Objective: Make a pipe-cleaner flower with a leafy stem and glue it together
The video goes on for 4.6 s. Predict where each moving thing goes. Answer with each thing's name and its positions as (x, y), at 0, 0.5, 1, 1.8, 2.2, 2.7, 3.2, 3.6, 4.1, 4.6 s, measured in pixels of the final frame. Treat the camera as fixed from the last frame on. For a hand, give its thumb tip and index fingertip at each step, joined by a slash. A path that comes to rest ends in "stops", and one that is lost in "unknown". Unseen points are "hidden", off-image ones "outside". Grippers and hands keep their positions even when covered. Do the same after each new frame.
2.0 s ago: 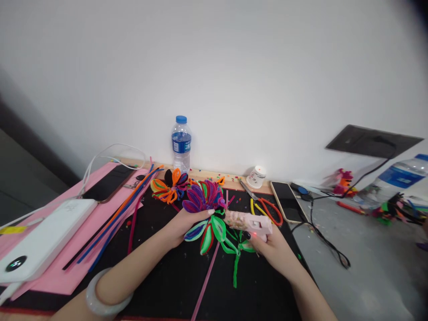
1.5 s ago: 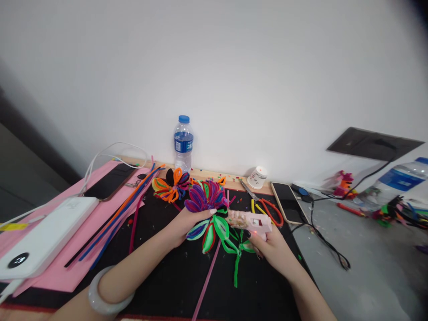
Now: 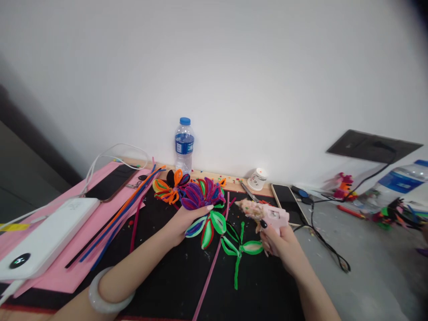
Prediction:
purple multicolored pipe-cleaner flower: (204, 207) (204, 208) (203, 208) (203, 210) (204, 215) (204, 217) (211, 222) (214, 226) stops
pink hot glue gun: (267, 215) (340, 221) (345, 232) (347, 239) stops
green leafy pipe-cleaner stem: (239, 251) (239, 251) (239, 251) (239, 251) (236, 250) (251, 252) (262, 276) (257, 274) (252, 269) (249, 267)
left hand: (212, 206)/(212, 196) (212, 208)/(213, 204) (211, 208)/(212, 209) (211, 214)/(210, 212) (211, 222)/(212, 219) (212, 221)/(213, 215) (221, 225)/(223, 218) (225, 232)/(230, 221) (225, 230)/(230, 220) (225, 229)/(229, 214)
right hand: (262, 223)/(259, 232) (337, 230)/(337, 231) (348, 232)/(356, 235) (240, 236)/(244, 240) (240, 232)/(239, 235) (247, 231)/(248, 226) (246, 257)/(243, 251) (243, 255)/(238, 251) (239, 250)/(237, 245) (238, 248)/(236, 244)

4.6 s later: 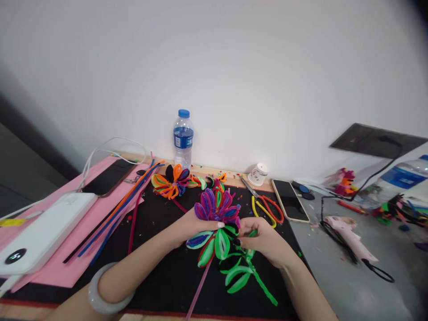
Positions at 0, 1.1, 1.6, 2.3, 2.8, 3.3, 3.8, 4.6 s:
purple multicolored pipe-cleaner flower: (215, 220) (218, 222) (218, 221) (215, 219) (209, 209) stops
green leafy pipe-cleaner stem: (251, 264) (252, 264) (252, 264) (249, 255) (240, 236) stops
left hand: (226, 225)/(230, 210) (225, 228)/(228, 218) (225, 233)/(230, 219) (225, 228)/(232, 210) (218, 214)/(218, 201) stops
right hand: (238, 243)/(237, 239) (241, 243)/(242, 236) (241, 244)/(242, 235) (237, 236)/(235, 219) (240, 229)/(233, 223) stops

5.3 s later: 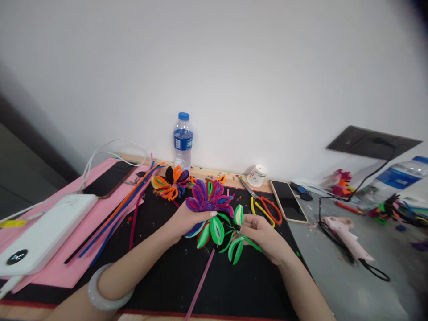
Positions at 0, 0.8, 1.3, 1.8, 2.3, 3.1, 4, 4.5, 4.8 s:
right hand: (238, 227)/(231, 226) (243, 214)/(238, 226) stops

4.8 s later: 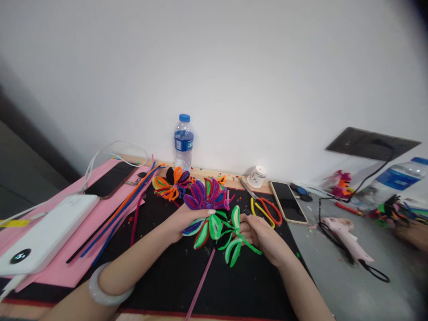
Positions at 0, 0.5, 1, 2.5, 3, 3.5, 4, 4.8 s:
green leafy pipe-cleaner stem: (238, 235) (238, 229) (238, 229) (236, 229) (237, 229) (237, 227) (235, 227) (234, 224)
right hand: (244, 213)/(238, 224) (238, 227)/(235, 221) (237, 228)/(234, 222) (278, 196)/(294, 193) (279, 197)/(295, 195) (247, 210)/(244, 219) (239, 215)/(239, 217) (236, 224)/(237, 208)

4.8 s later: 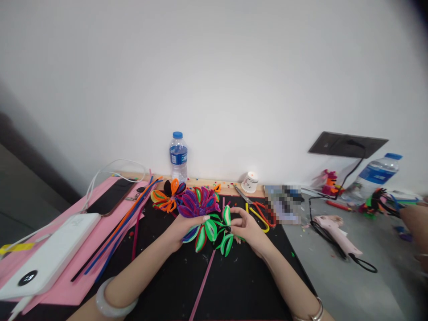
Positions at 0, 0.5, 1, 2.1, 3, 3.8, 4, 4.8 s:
green leafy pipe-cleaner stem: (228, 229) (228, 229) (228, 230) (231, 231) (230, 231) (226, 215) stops
left hand: (210, 216)/(211, 206) (208, 212)/(209, 205) (209, 217)/(209, 207) (208, 216)/(210, 205) (208, 216)/(209, 207) (201, 206)/(199, 196) stops
right hand: (229, 229)/(231, 213) (229, 229)/(230, 214) (229, 229)/(230, 214) (234, 219)/(232, 222) (237, 215)/(233, 221) (245, 213)/(240, 217) (245, 214)/(241, 214) (247, 211)/(244, 210)

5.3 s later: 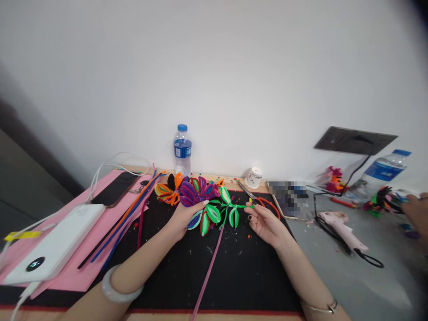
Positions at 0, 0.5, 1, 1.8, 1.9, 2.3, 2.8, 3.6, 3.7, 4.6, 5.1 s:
purple multicolored pipe-cleaner flower: (200, 202) (200, 201) (199, 200) (168, 184) (159, 179) (164, 181) stops
green leafy pipe-cleaner stem: (232, 206) (231, 207) (231, 207) (200, 212) (187, 211) (177, 210) (166, 209) stops
light pink pipe cleaner: (213, 259) (213, 259) (213, 259) (213, 259) (213, 259) (213, 259) (213, 259) (213, 259) (213, 259) (252, 247) (257, 248)
magenta pipe cleaner: hidden hidden hidden (210, 227) (210, 227) (210, 227) (210, 227) (210, 228) (211, 229) (200, 201) (201, 209)
left hand: (209, 200)/(206, 190) (209, 201)/(205, 188) (207, 199)/(205, 189) (177, 190)/(179, 183) (166, 185)/(169, 179) unknown
right hand: (254, 205)/(249, 204) (253, 206)/(248, 205) (252, 206)/(247, 206) (255, 203)/(246, 207) (256, 203)/(247, 207) (255, 203)/(248, 208) (254, 204)/(247, 210) (248, 208)/(245, 214) (246, 209)/(243, 214) (243, 219)/(244, 209) (249, 207)/(247, 204)

